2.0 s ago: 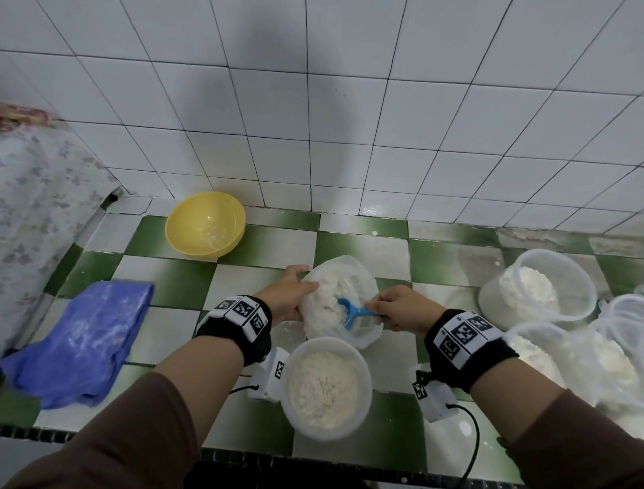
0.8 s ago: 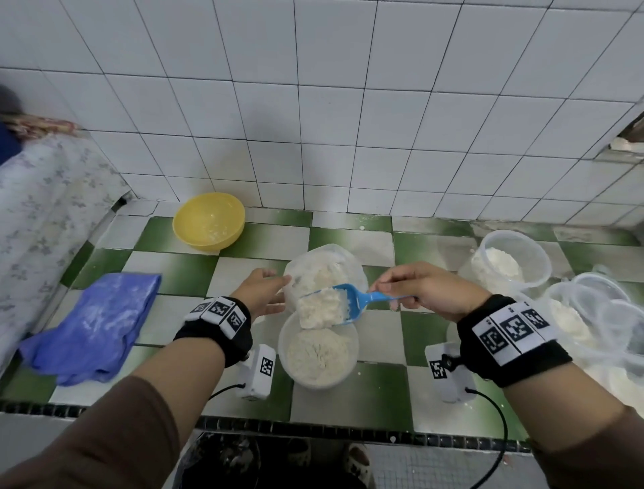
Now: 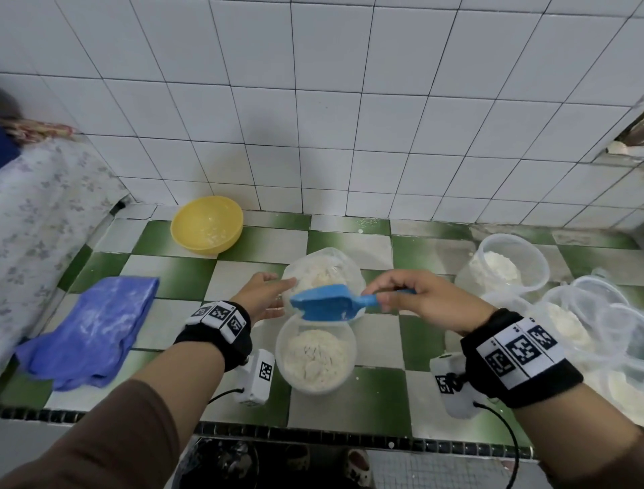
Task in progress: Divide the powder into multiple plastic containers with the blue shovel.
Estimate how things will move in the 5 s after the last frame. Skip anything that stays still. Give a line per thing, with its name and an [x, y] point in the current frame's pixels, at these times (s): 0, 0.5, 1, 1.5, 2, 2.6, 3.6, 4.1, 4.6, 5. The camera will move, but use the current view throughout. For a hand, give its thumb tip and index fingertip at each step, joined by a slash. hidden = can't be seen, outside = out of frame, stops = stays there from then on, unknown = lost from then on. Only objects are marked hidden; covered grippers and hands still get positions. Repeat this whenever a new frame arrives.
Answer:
blue plastic scoop: [337, 302] [339, 275] [351, 288] [339, 280] [347, 278] [341, 288] [346, 317] [338, 338] [362, 279] [333, 269]
left hand: [296, 282]/[281, 281] [307, 296]/[290, 292] [291, 287]/[276, 277] [307, 286]/[276, 265] [292, 292]/[275, 271] [301, 280]/[292, 256] [304, 300]/[303, 282] [305, 307]/[305, 285] [313, 302]/[291, 282] [318, 299]/[291, 284]
right hand: [376, 299]/[363, 300] [358, 274]/[354, 275] [364, 271]/[367, 280] [359, 267]/[363, 280] [364, 264]/[365, 274] [356, 280]/[357, 295] [379, 304]/[369, 310] [372, 334]/[356, 332] [392, 273]/[384, 281] [353, 270]/[346, 269]

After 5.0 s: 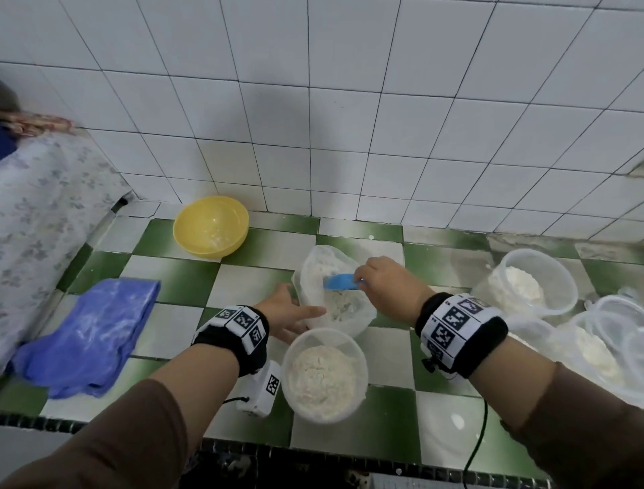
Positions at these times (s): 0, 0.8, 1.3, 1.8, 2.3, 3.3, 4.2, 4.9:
blue plastic scoop: [343, 282] [354, 301] [363, 290] [348, 304] [355, 297] [348, 351] [359, 285] [349, 286]
clear plastic bag of powder: [334, 290] [328, 302] [334, 297] [334, 301] [333, 297] [334, 299] [331, 300] [328, 294]
left hand: [326, 313]/[298, 294] [306, 281]/[280, 253] [302, 296]/[284, 273] [300, 275]/[298, 262] [305, 284]/[284, 269] [301, 304]/[276, 292] [308, 303]/[277, 289] [291, 286]/[270, 273]
right hand: [364, 285]/[356, 282] [371, 285]/[378, 299] [380, 275]/[384, 287] [368, 299]/[367, 312] [379, 291]/[376, 308] [387, 348]/[375, 347] [394, 277]/[384, 287] [370, 273]/[375, 285]

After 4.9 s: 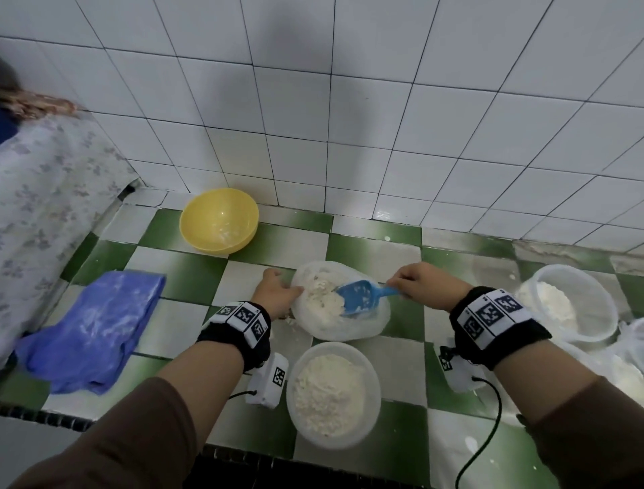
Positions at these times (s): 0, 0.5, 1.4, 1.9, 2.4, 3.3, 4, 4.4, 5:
blue plastic scoop: [363, 295] [353, 307] [364, 296] [355, 306] [367, 286] [360, 308] [359, 315] [369, 299] [366, 308]
left hand: [301, 291]/[279, 274] [312, 281]/[298, 269] [293, 287]/[277, 257] [321, 287]/[315, 279] [314, 330]/[296, 295] [297, 307]/[283, 275] [321, 296]/[319, 273] [312, 315]/[298, 281] [302, 285]/[273, 265]
right hand: [387, 283]/[391, 296] [378, 303]/[380, 320] [384, 280]/[390, 293] [375, 298]/[383, 315] [394, 274]/[393, 288] [385, 298]/[391, 315] [374, 310]/[375, 321] [399, 288]/[394, 304] [388, 291]/[392, 306]

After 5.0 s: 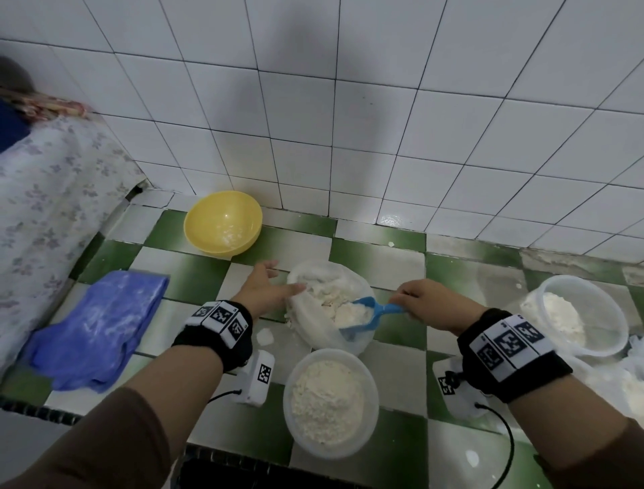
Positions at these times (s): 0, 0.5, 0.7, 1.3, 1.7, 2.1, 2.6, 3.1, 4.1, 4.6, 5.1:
blue plastic scoop: [366, 315] [362, 309] [363, 309] [354, 313] [365, 311] [364, 308] [365, 368] [346, 385] [262, 288] [234, 237] [235, 233]
left hand: [303, 289]/[275, 268] [308, 321]/[286, 278] [290, 308]/[271, 266] [306, 314]/[297, 268] [289, 320]/[273, 276] [301, 315]/[278, 290] [302, 337]/[291, 305] [300, 340]/[314, 345] [211, 347]/[220, 348] [169, 314]/[171, 312] [172, 319]/[172, 312]
right hand: [390, 298]/[393, 313] [381, 295]/[382, 304] [387, 295]/[387, 305] [374, 302]/[373, 313] [392, 303]/[389, 317] [404, 309]/[393, 323] [419, 378]/[409, 387] [401, 421]/[383, 416] [278, 318]/[263, 315] [226, 256]/[220, 250] [221, 257]/[230, 239]

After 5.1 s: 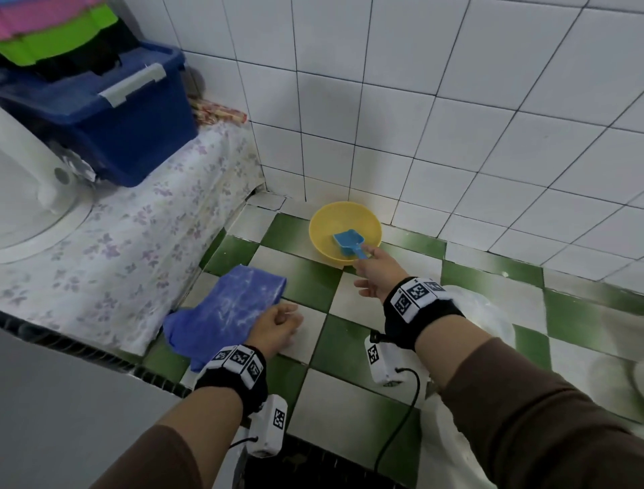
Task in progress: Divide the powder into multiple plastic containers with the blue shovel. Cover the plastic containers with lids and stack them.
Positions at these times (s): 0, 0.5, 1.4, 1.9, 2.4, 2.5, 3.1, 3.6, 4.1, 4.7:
clear plastic container of powder: [448, 434] [448, 434] [470, 422] outside outside outside outside outside outside outside
left hand: [299, 318]/[297, 312] [348, 318]/[351, 318] [456, 407]/[459, 384] outside/[614, 472] outside outside outside outside outside outside
right hand: [355, 267]/[358, 249] [460, 267]/[450, 255] [526, 435]/[516, 401] outside outside outside outside outside outside outside

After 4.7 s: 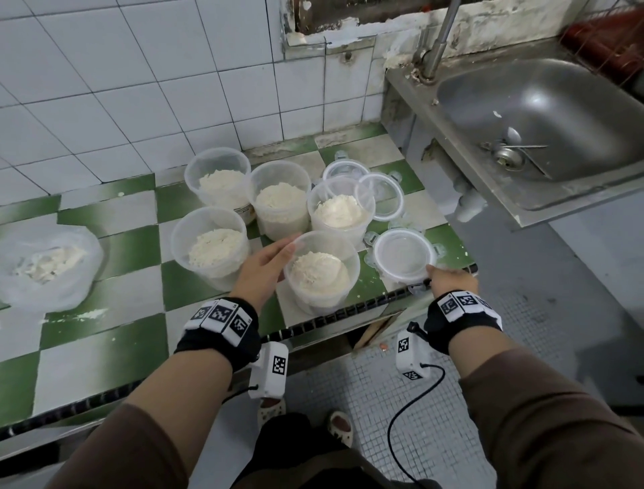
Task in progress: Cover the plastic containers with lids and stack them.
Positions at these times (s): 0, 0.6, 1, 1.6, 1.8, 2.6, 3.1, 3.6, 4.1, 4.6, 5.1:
clear plastic container of powder: [321, 272] [321, 272] [321, 272] [321, 272] [321, 272] [321, 272] [305, 283] [303, 285] [302, 293] [301, 279] [299, 273]
clear round plastic lid: [404, 254] [423, 230] [420, 222] [359, 232] [350, 215] [321, 264] [300, 272] [298, 276] [298, 285] [297, 270] [295, 266]
left hand: [295, 246]/[300, 237] [291, 237]/[293, 235] [319, 209]/[310, 202] [291, 230]/[300, 235] [270, 218]/[289, 225] [286, 259]/[284, 261] [266, 269]/[264, 277] [265, 264]/[265, 291] [267, 257]/[268, 261] [256, 265]/[263, 255] [260, 285]/[269, 274]
right hand: [429, 267]/[438, 278] [453, 242]/[458, 248] [462, 228]/[472, 239] [411, 246]/[409, 243] [404, 225]/[395, 233] [351, 255]/[364, 255] [327, 260]/[340, 259] [328, 264]/[335, 268] [321, 278]/[313, 265] [324, 277]/[319, 273] [321, 277]/[319, 269]

